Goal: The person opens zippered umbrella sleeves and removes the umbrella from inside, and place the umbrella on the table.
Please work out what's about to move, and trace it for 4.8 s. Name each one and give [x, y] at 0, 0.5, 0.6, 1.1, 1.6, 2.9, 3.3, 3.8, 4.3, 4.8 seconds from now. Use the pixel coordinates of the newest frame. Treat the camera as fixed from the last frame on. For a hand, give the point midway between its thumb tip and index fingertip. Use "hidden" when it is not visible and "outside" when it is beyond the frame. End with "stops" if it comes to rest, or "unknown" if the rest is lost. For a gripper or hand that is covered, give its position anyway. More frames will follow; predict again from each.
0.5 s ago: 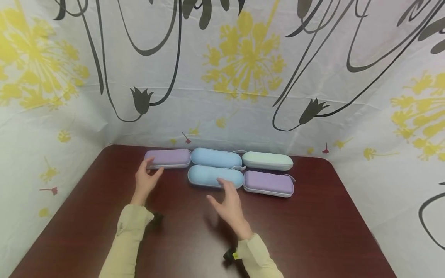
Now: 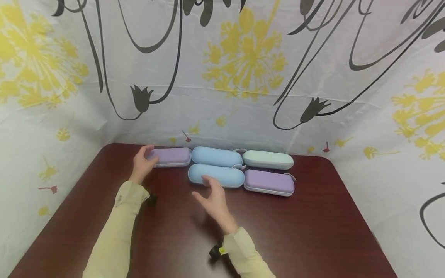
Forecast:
purple zippered umbrella case: [168, 157] [169, 157] [169, 157] [169, 156] [164, 165] [150, 192] [151, 201] [153, 202] [159, 203] [181, 205]
left hand: [159, 152] [160, 152] [159, 154] [158, 158] [152, 168] [138, 196] [139, 203] [136, 205] [142, 205] [164, 206]
right hand: [202, 184] [186, 176] [184, 174] [183, 171] [184, 177] [180, 190] [178, 195] [179, 198] [186, 200] [207, 204]

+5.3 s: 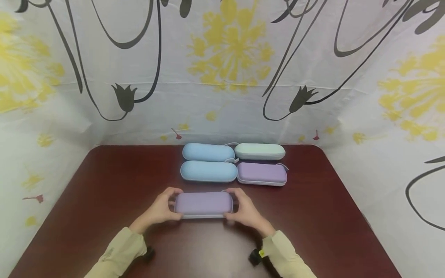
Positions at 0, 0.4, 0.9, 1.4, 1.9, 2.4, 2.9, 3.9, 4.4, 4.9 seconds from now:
purple zippered umbrella case: [204, 205] [217, 208] [217, 209] [217, 209] [217, 209] [217, 208] [217, 209] [216, 207] [215, 208] [213, 209]
left hand: [186, 205] [199, 206] [200, 207] [200, 207] [200, 207] [200, 207] [200, 208] [200, 208] [199, 212] [199, 217]
right hand: [229, 204] [242, 207] [247, 202] [242, 197] [243, 199] [247, 197] [251, 202] [254, 214] [252, 216] [246, 214]

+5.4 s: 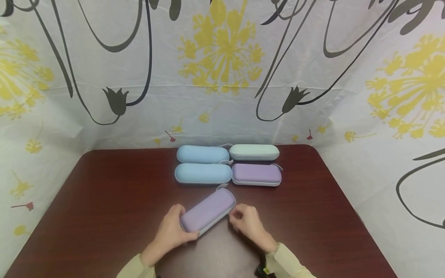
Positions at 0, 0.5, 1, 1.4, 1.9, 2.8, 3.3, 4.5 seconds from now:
left hand: [195, 225] [198, 227] [200, 232] [201, 233] [201, 235] [207, 242] [199, 204] [211, 196]
right hand: [235, 217] [233, 218] [233, 219] [227, 225] [228, 224] [229, 229] [230, 227] [230, 225]

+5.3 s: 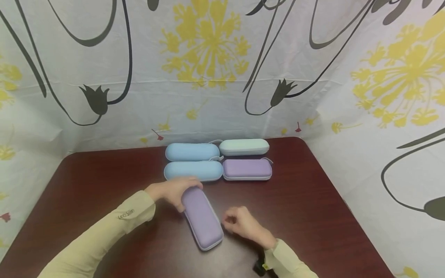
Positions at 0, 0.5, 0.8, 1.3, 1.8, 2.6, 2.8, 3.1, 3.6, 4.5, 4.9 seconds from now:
left hand: [197, 199] [195, 200] [195, 200] [193, 201] [192, 203] [189, 207] [189, 208] [188, 209] [185, 212] [184, 215] [184, 216]
right hand: [227, 224] [232, 228] [234, 229] [236, 229] [237, 227] [238, 228] [237, 228] [237, 228] [237, 224] [233, 225] [230, 225]

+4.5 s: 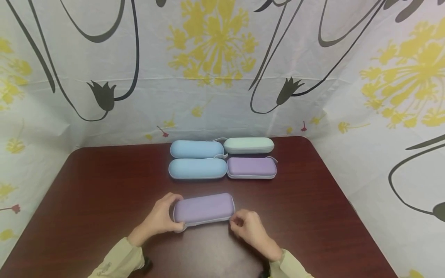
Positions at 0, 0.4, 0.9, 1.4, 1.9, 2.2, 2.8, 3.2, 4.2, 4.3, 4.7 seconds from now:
left hand: [188, 212] [188, 213] [187, 212] [188, 212] [188, 212] [188, 212] [187, 212] [185, 212] [194, 190] [197, 189] [201, 188]
right hand: [237, 223] [234, 223] [227, 225] [221, 226] [211, 228] [206, 230] [208, 220] [229, 205] [225, 229] [223, 232] [220, 234]

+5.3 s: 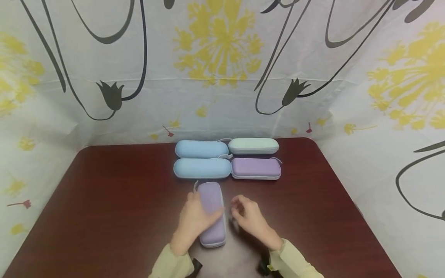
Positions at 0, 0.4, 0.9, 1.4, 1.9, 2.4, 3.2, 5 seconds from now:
purple zippered umbrella case: [211, 214] [212, 214] [208, 214] [199, 214] [197, 214] [197, 214] [185, 218] [72, 233]
folded purple umbrella: hidden hidden [217, 221] [212, 215] [211, 216] [211, 215] [229, 208] [316, 225]
left hand: [214, 202] [217, 207] [204, 208] [196, 213] [194, 215] [194, 214] [176, 219] [72, 232]
right hand: [237, 207] [237, 206] [230, 204] [215, 197] [210, 200] [209, 199] [232, 188] [317, 206]

